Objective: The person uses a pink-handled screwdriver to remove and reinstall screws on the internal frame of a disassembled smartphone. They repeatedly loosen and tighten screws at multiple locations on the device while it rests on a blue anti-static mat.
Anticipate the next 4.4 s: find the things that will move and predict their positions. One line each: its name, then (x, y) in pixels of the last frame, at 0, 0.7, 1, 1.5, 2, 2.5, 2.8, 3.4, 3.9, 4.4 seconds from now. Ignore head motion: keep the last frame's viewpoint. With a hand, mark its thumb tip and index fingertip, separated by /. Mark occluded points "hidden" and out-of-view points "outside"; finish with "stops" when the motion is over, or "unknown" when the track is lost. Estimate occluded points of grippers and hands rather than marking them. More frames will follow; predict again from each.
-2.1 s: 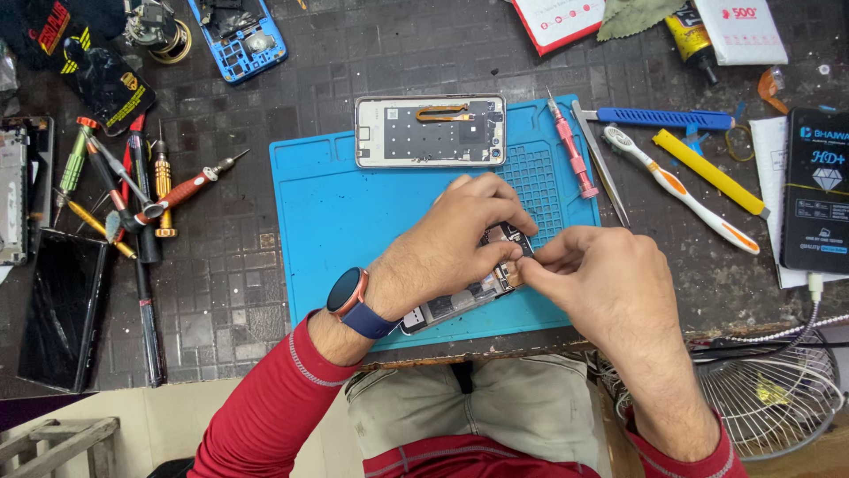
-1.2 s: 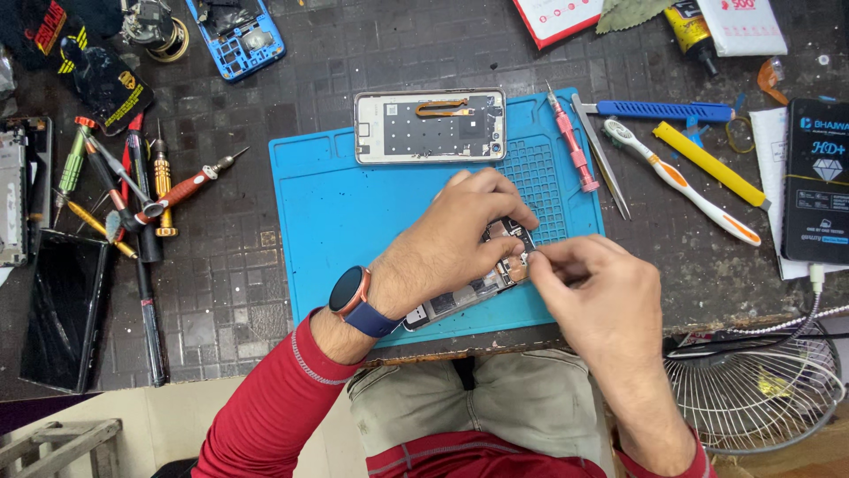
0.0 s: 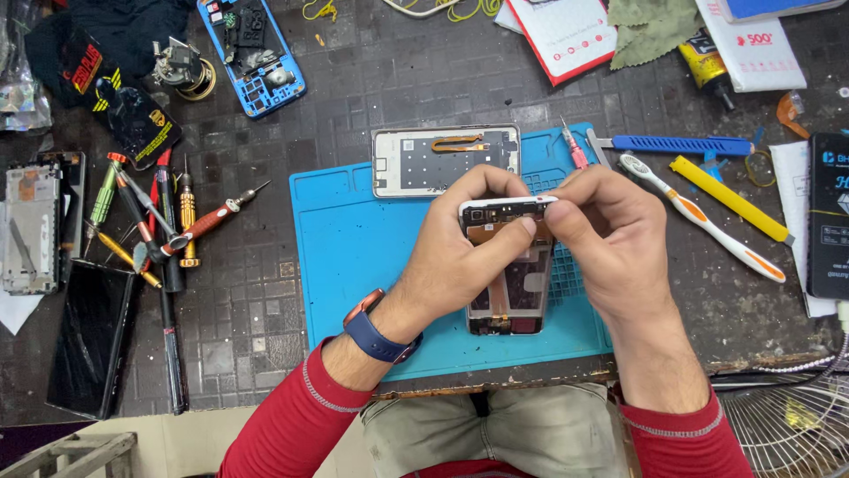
disassembled smartphone with exposed circuit board: (509, 268) (509, 276) (510, 271) (491, 290) (512, 288) (472, 300) (477, 305) (453, 313) stops
pink-handled screwdriver: (580, 159) (580, 159) (580, 159) (580, 159) (580, 159) (600, 164) (607, 181) (618, 204) (595, 279) (577, 287)
left hand: (529, 227)/(524, 208) (520, 211)/(522, 214) (509, 201)/(524, 205) (503, 209)/(523, 216) (542, 258)/(552, 238) (521, 295)/(529, 253) (519, 285)/(518, 260) (496, 232)/(500, 225) (481, 254)/(480, 233) (494, 284)/(485, 258)
right hand: (553, 207)/(555, 212) (563, 204)/(558, 219) (555, 200)/(556, 193) (643, 179)/(645, 178) (626, 190)/(634, 190) (607, 195)/(622, 194) (643, 178)/(639, 172) (640, 199)/(680, 161) (576, 282)/(647, 242) (566, 283)/(589, 258)

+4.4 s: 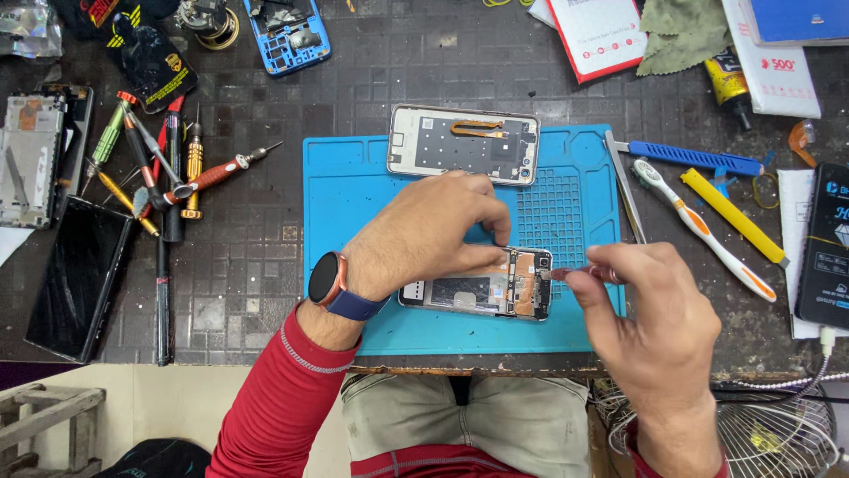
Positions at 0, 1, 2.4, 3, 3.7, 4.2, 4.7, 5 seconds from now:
pink-handled screwdriver: (589, 274) (553, 275) (530, 266) (529, 266) (637, 213) (596, 224) stops
left hand: (499, 266)/(492, 240) (497, 265)/(492, 243) (472, 253)/(462, 244) (473, 244)/(466, 237) (476, 246)/(470, 236) (516, 256)/(536, 236) (519, 260)/(535, 244) (519, 261)/(535, 247)
right hand: (572, 273)/(601, 249) (576, 274)/(585, 256) (534, 253)/(552, 233) (546, 274)/(548, 247) (638, 219)/(666, 217) (587, 247)/(611, 250) (518, 309)/(540, 293) (523, 311)/(542, 295)

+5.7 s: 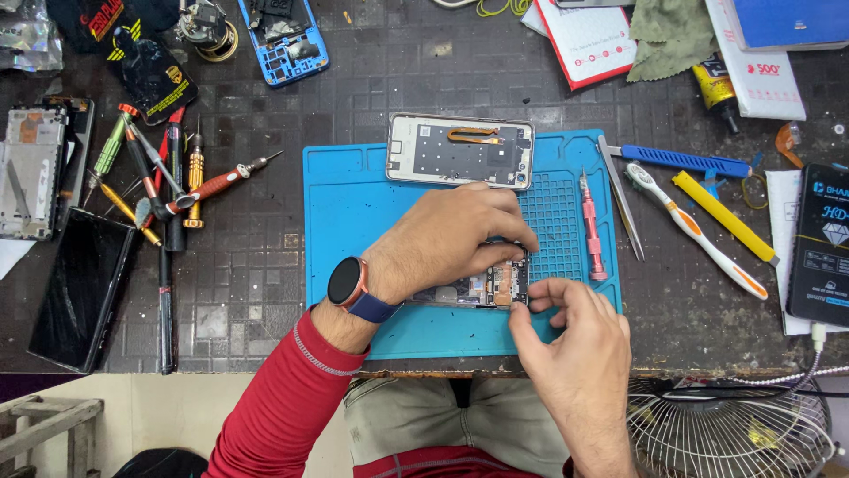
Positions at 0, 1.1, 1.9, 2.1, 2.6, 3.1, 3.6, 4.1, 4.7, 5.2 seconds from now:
pink-handled screwdriver: (592, 228) (592, 228) (592, 228) (592, 228) (590, 190) (658, 257) (644, 292) (586, 286) (551, 286) (604, 268)
right hand: (515, 312)/(536, 297) (514, 330)/(519, 296) (529, 340)/(518, 292) (545, 315)/(548, 281) (587, 240)/(580, 198) (595, 283)/(648, 215) (604, 286)/(622, 252) (548, 293)/(631, 258) (529, 295)/(573, 260) (580, 273)/(662, 223)

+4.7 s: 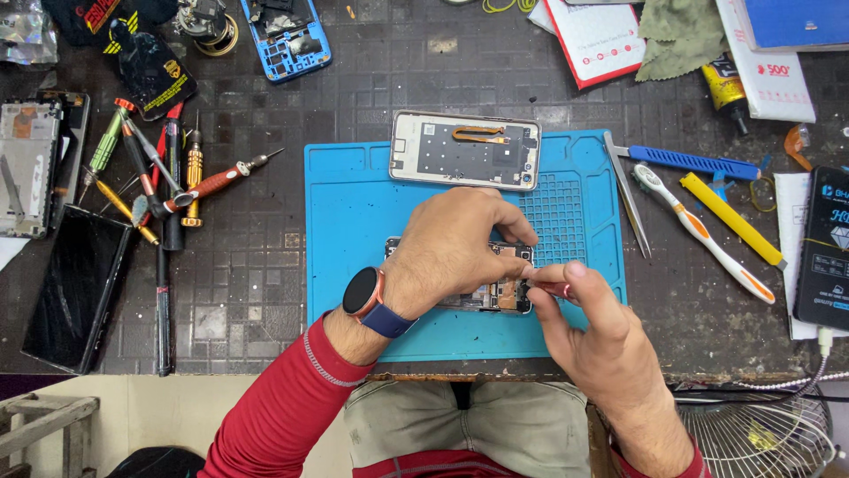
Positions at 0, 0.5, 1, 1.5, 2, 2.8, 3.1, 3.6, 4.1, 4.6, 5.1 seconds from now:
pink-handled screwdriver: (556, 288) (609, 270) (600, 280) (596, 277) (596, 277) (602, 283) (602, 284) (602, 290) (554, 298) (551, 292) (548, 286)
right hand: (531, 296)/(579, 262) (584, 274)/(667, 225) (575, 280)/(634, 255) (570, 279)/(631, 252) (568, 282)/(629, 253) (572, 283)/(639, 255) (575, 284)/(638, 257) (567, 290)/(637, 265) (536, 308)/(561, 286) (528, 306)/(524, 274) (547, 307)/(606, 294)

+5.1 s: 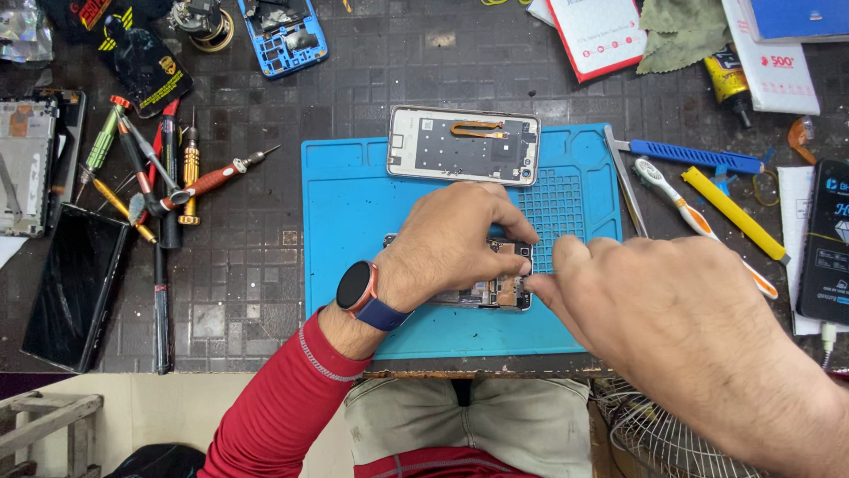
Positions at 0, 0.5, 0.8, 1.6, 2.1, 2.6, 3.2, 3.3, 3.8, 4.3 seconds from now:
pink-handled screwdriver: (550, 281) (547, 275) (547, 272) (543, 305) (541, 323) (512, 340) (523, 326) (539, 321) (579, 219) (565, 217)
left hand: (527, 272)/(529, 243) (524, 271)/(528, 243) (523, 272)/(528, 242) (519, 269)/(519, 242) (521, 271)/(525, 241) (510, 266)/(515, 236) (499, 209)/(493, 199) (475, 179)/(471, 173) (471, 186)/(461, 180) (473, 185)/(461, 180)
right hand: (548, 303)/(609, 290) (560, 295)/(597, 268) (555, 299)/(601, 268) (535, 285)/(574, 259) (528, 326)/(530, 285) (513, 346)/(513, 284) (513, 335)/(529, 286) (535, 335)/(543, 295) (605, 215)/(611, 209) (592, 211)/(593, 207)

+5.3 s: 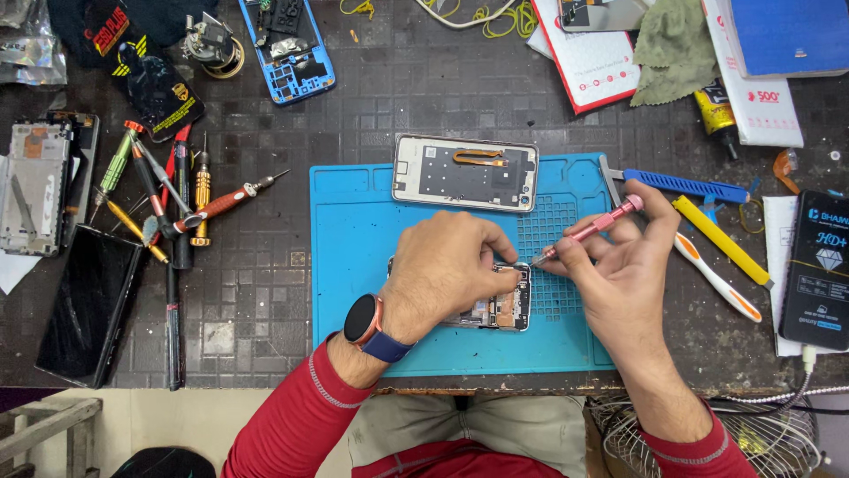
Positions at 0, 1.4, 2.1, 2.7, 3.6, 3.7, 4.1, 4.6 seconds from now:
pink-handled screwdriver: (585, 231) (537, 270) (545, 267) (538, 259) hidden hidden hidden hidden
right hand: (564, 241)/(627, 184) (533, 286)/(555, 257) (535, 280)/(548, 244) (536, 273)/(549, 248) (528, 267)/(582, 260) (532, 267)/(570, 256) (548, 271)/(560, 237) (523, 255)/(555, 233)

